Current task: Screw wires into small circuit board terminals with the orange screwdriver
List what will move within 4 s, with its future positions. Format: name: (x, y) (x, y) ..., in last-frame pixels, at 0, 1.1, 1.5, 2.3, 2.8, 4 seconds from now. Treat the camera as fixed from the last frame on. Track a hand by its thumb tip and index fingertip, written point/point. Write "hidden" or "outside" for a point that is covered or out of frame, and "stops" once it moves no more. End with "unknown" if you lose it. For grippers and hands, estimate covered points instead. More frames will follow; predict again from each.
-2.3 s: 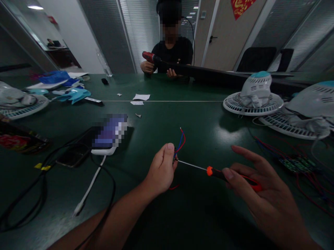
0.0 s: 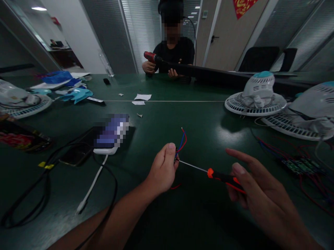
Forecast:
orange and black screwdriver: (217, 176) (217, 175) (217, 173) (211, 162) (219, 155) (220, 153)
small circuit board with red and blue wires: (176, 158) (175, 158) (176, 157) (179, 149) (179, 131) (177, 127)
left hand: (175, 142)/(177, 157) (174, 143)/(178, 158) (175, 143)/(178, 157) (181, 141)/(183, 149) (179, 131)/(184, 130) (181, 127)/(181, 126)
right hand: (232, 165)/(224, 153) (229, 166)/(224, 154) (223, 171)/(227, 153) (218, 160)/(216, 154) (225, 152)/(221, 151) (227, 150)/(221, 151)

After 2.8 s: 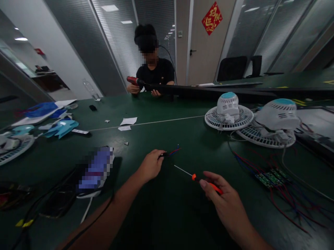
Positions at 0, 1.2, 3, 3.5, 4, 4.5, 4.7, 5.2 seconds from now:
orange and black screwdriver: (198, 180) (199, 179) hidden (229, 179) (187, 191) (188, 220) (190, 224) (189, 226)
small circuit board with red and blue wires: hidden hidden hidden (228, 192) (153, 195) (154, 199) stops
left hand: (163, 157)/(168, 154) (164, 152)/(166, 149) (189, 211)/(187, 218) (187, 208)/(185, 215) (152, 177)/(161, 186) (153, 175)/(160, 186) (154, 177)/(161, 191) (157, 180)/(162, 193)

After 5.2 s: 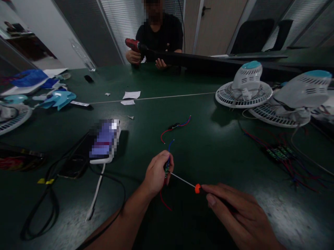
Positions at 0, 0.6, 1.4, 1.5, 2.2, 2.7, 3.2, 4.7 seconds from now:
orange and black screwdriver: (201, 190) (203, 193) (201, 188) (202, 188) (204, 179) (203, 177) (202, 177) (205, 179)
left hand: (168, 152)/(173, 164) (173, 158)/(178, 170) (173, 157)/(178, 169) (172, 157)/(178, 170) (169, 155)/(174, 162) stops
right hand: (209, 199)/(196, 189) (204, 189)/(201, 204) (201, 187)/(210, 208) (201, 188)/(218, 209) (215, 171)/(208, 173) (213, 167)/(202, 171) (211, 170)/(203, 172) (211, 179)/(210, 166)

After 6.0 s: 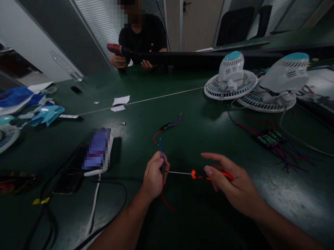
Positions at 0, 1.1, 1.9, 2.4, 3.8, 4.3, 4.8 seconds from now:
right hand: (206, 168)/(200, 158) (206, 175)/(202, 159) (206, 169)/(202, 154) (206, 171)/(203, 155) (206, 170)/(204, 154) (207, 165)/(200, 155) (206, 168)/(202, 153)

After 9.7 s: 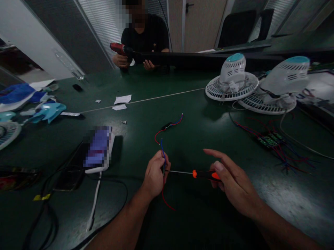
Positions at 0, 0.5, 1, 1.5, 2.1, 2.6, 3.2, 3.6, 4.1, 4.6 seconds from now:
right hand: (212, 162)/(202, 152) (207, 167)/(204, 152) (207, 167)/(204, 153) (206, 166)/(201, 152) (205, 168)/(203, 153) (207, 164)/(200, 153) (205, 168)/(204, 151) (212, 161)/(202, 152) (206, 167)/(204, 150) (208, 165)/(204, 152)

